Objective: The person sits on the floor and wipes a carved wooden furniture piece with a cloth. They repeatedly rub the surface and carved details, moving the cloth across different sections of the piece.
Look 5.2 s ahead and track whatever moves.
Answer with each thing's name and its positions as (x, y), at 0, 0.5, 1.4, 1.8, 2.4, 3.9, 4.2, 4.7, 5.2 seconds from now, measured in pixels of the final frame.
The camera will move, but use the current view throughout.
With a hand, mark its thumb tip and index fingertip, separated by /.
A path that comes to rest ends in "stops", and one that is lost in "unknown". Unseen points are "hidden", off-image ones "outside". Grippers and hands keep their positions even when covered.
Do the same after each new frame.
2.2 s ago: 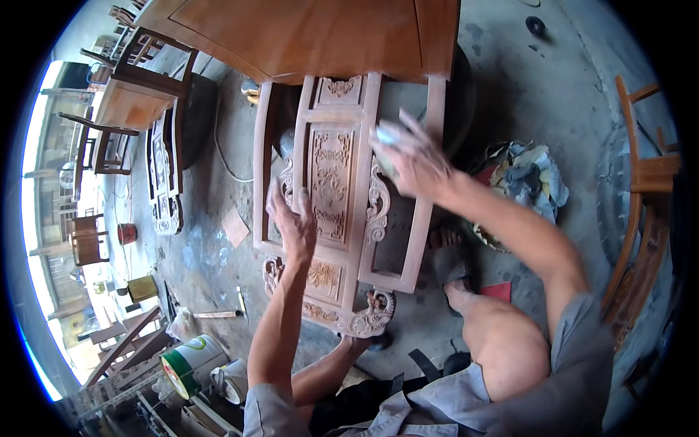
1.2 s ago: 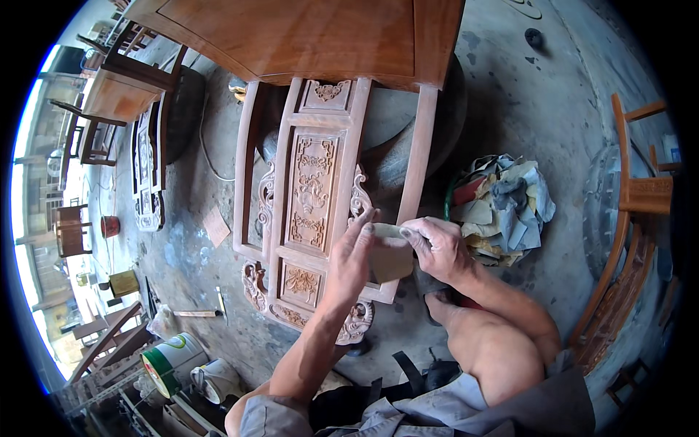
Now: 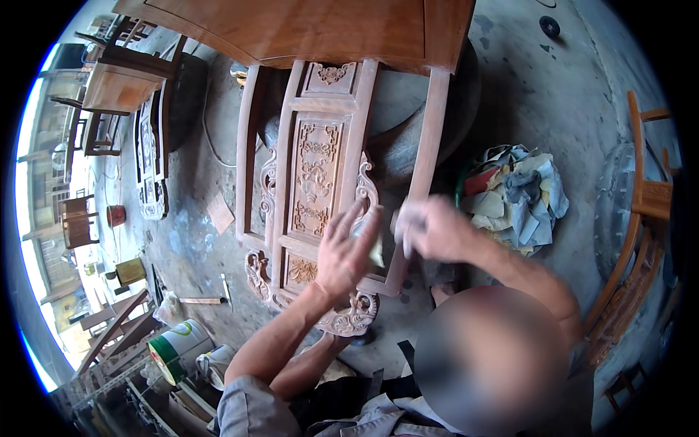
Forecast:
folded pale green sandpaper: (375, 247) (356, 203) (358, 128) (315, 121) (328, 136) (342, 113) (353, 100) (356, 118) (328, 114)
left hand: (362, 243)/(377, 207) (362, 214)/(373, 173) (364, 134)/(352, 99) (319, 124)/(302, 93) (329, 137)/(318, 102) (343, 110)/(347, 88) (363, 98)/(354, 82) (366, 110)/(358, 96) (322, 118)/(341, 95)
right hand: (400, 227)/(404, 234) (465, 68)/(479, 64) (472, 65)/(481, 64) (473, 65)/(484, 65) (473, 69)/(482, 67) stops

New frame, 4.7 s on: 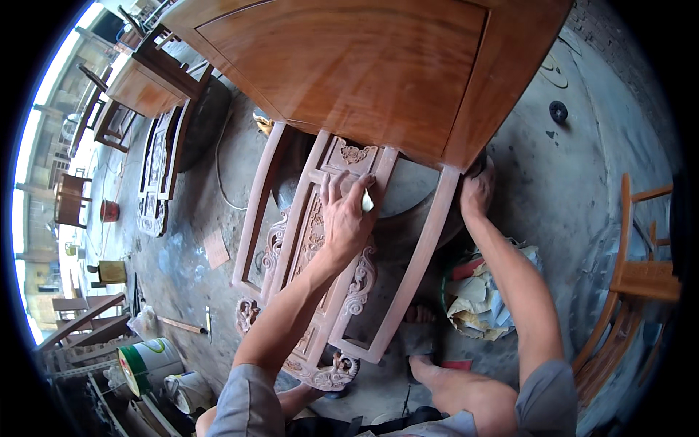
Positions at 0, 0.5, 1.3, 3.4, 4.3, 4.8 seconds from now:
folded pale green sandpaper: (366, 199) (341, 188) (327, 156) (327, 174) (333, 173) (328, 185)
left hand: (376, 193)/(371, 178) (334, 191)/(356, 173) (327, 164)/(328, 135) (315, 186)/(322, 155) (326, 179)/(338, 149) (323, 188)/(335, 156)

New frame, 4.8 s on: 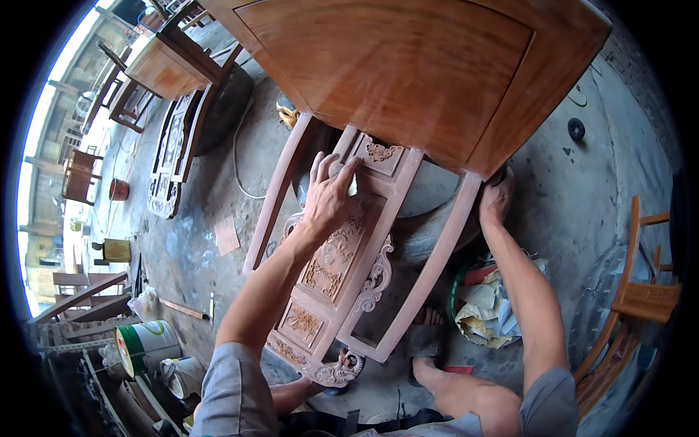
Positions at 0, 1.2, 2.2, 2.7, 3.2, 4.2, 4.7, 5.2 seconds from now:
folded pale green sandpaper: (349, 181) (352, 184) (392, 178) (377, 181) (337, 169) (384, 167) (352, 164) (353, 167)
left hand: (344, 183)/(359, 152) (358, 191)/(372, 162) (395, 182)/(393, 153) (375, 193)/(388, 161) (349, 173)/(364, 152) (389, 180)/(383, 147) (349, 167)/(345, 138) (343, 177)/(339, 148)

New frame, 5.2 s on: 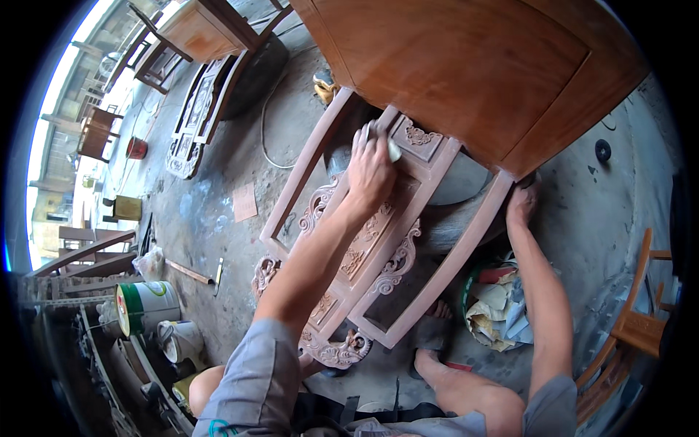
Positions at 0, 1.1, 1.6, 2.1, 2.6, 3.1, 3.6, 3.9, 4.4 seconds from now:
folded pale green sandpaper: (390, 149) (339, 240) (327, 255) (337, 230) (279, 267) (309, 269) (306, 269) (311, 263) (286, 257)
left hand: (379, 157)/(378, 128) (335, 245)/(329, 212) (326, 260)/(318, 231) (328, 251)/(325, 217) (283, 278)/(292, 255) (306, 276)/(308, 247) (307, 275)/(307, 245) (309, 270)/(308, 241) (285, 269)/(288, 243)
right hand: (526, 171)/(532, 170) (528, 167)/(531, 170) (528, 165)/(533, 175) (524, 165)/(528, 174) (534, 162)/(534, 172) (550, 161)/(550, 172) (553, 163)/(551, 172) stops

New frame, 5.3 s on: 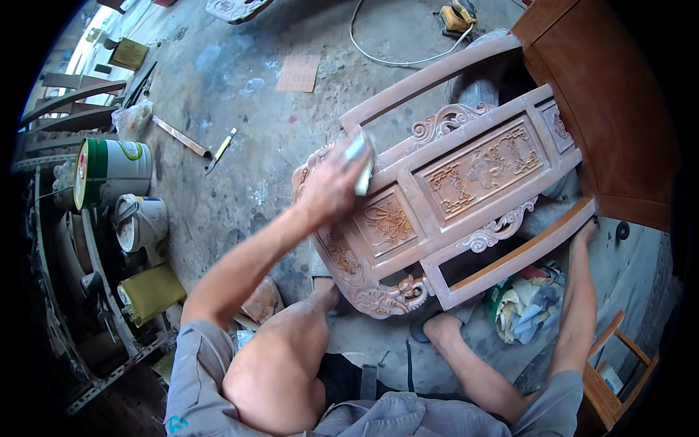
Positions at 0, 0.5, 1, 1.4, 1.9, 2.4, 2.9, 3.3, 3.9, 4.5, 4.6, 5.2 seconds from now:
folded pale green sandpaper: (360, 166) (348, 131) (341, 135) (377, 127) (361, 138) (397, 100) (461, 76) (491, 63) (485, 54) (510, 54) (493, 59) (487, 54)
left hand: (351, 172)/(371, 146) (336, 158)/(349, 122) (332, 150)/(351, 116) (361, 140)/(384, 112) (353, 146)/(373, 114) (375, 120)/(393, 92) (455, 74)/(475, 58) (490, 62)/(502, 47) (477, 59)/(492, 45) (505, 61)/(513, 42) (484, 63)/(492, 43) (477, 67)/(488, 48)
right hand: (594, 209)/(584, 212) (596, 211)/(587, 212) (586, 211)/(576, 214) (588, 218)/(580, 220) (587, 218)/(581, 216) (580, 215)/(575, 214) stops

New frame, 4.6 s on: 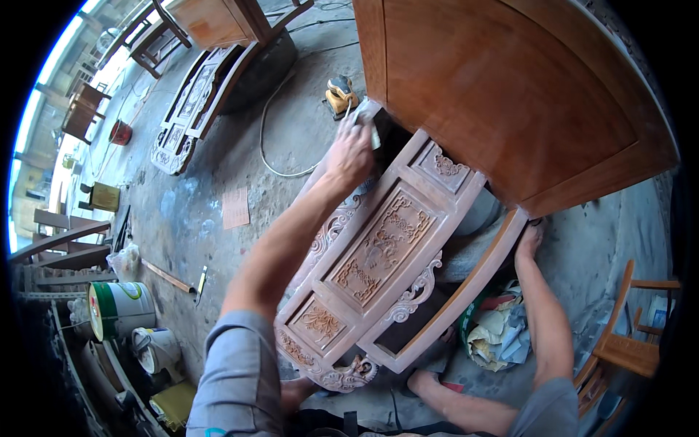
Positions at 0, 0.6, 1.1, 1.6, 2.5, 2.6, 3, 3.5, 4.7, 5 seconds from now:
folded pale green sandpaper: (369, 131) (361, 132) (298, 260) (360, 307) (401, 286) (454, 220) (454, 186) (433, 173) (469, 191) (463, 218)
left hand: (363, 141)/(363, 115) (357, 150)/(360, 125) (292, 264)/(286, 235) (343, 291)/(350, 282) (344, 298)/(358, 294) (310, 296)/(319, 285) (252, 313)/(246, 302) (294, 341)/(282, 333) (282, 407)/(293, 357) (275, 417)/(292, 365)
right hand: (534, 208)/(533, 210) (534, 208)/(533, 209) (538, 214)/(540, 212) (364, 305)/(373, 271) (404, 296)/(396, 268) (445, 230)/(441, 202) (445, 187)/(442, 163) (413, 181)/(433, 152) (464, 197)/(459, 176) (461, 229)/(452, 201)

